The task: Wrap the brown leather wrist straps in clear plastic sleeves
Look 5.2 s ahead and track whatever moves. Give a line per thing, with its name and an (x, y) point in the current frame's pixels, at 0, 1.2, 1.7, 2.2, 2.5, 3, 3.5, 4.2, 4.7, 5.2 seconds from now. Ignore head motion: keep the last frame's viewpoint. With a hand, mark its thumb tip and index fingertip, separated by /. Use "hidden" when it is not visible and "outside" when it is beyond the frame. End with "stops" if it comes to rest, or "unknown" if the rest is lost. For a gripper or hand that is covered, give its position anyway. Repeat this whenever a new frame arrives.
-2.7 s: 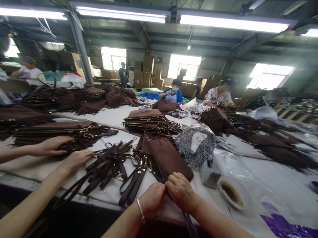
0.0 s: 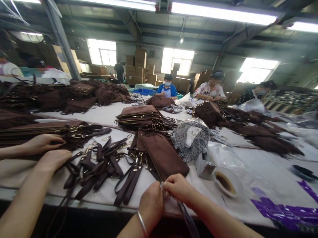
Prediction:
brown leather pouch: (164, 156) (164, 156) (164, 156) (164, 156) (164, 156) (164, 156) (164, 156) (164, 156) (164, 156) (164, 169)
brown wrist strap in clear sleeve: (185, 215) (190, 221) (161, 201) (162, 198) (161, 199) (161, 200) (157, 201) (165, 212) (163, 216) (163, 212)
left hand: (162, 187)/(164, 193) (156, 194)/(160, 196) (160, 190)/(159, 199) (160, 193)/(161, 203) (157, 194)/(159, 205) (154, 194)/(157, 205) (157, 194)/(157, 211) (154, 206)/(157, 212) (156, 203)/(156, 218) (159, 195)/(162, 211)
right hand: (165, 186)/(166, 193) (166, 191)/(163, 198) (165, 195)/(162, 204) (164, 198)/(163, 203) (164, 198)/(162, 207) (169, 201)/(167, 203) (162, 197)/(160, 200) (155, 202)/(155, 200) (153, 210)/(157, 207) (182, 194)/(175, 191)

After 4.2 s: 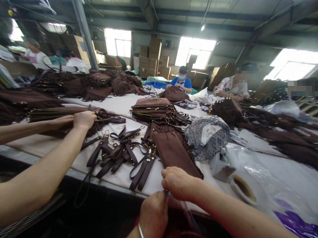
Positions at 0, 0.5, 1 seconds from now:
brown leather pouch: (175, 152) (175, 152) (178, 162)
left hand: (168, 196)/(170, 202) (170, 194)/(169, 207) (175, 187)/(177, 203)
right hand: (169, 192)/(168, 190) (167, 199)/(171, 197) (199, 190)/(191, 186)

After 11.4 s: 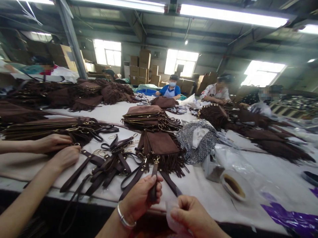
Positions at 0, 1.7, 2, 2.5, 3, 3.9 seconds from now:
brown leather wrist strap: (153, 185) (165, 187) (165, 191) (163, 180) (161, 175) (158, 177)
clear plastic sleeve: hidden (167, 214) (167, 199) (162, 183) (161, 176) (158, 172)
left hand: (157, 176)/(162, 181) (162, 160)/(163, 163) (163, 159)/(164, 160) (159, 157)/(160, 161) (157, 153)/(158, 156) (163, 171)/(162, 171)

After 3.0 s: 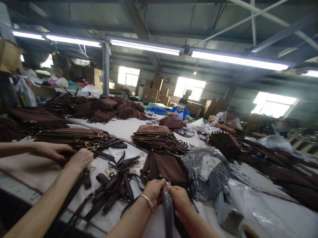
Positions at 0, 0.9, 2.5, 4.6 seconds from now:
brown leather wrist strap: (168, 208) (164, 211) outside (157, 225)
clear plastic sleeve: (168, 210) (165, 204) outside (160, 211)
left hand: (165, 179)/(165, 184) (170, 204)/(170, 203) (170, 198)/(174, 203) (164, 197)/(166, 206)
right hand: (166, 186)/(167, 193) (164, 179)/(166, 187) (168, 224)/(168, 237) (170, 196)/(166, 188)

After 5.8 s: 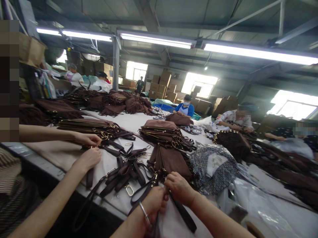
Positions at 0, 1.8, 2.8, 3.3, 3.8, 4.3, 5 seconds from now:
brown leather wrist strap: (160, 210) (168, 184) (166, 199) (165, 207) (162, 212) (164, 212) (164, 208)
clear plastic sleeve: (163, 200) (171, 179) (168, 184) (167, 186) (164, 201) (165, 198) (167, 194)

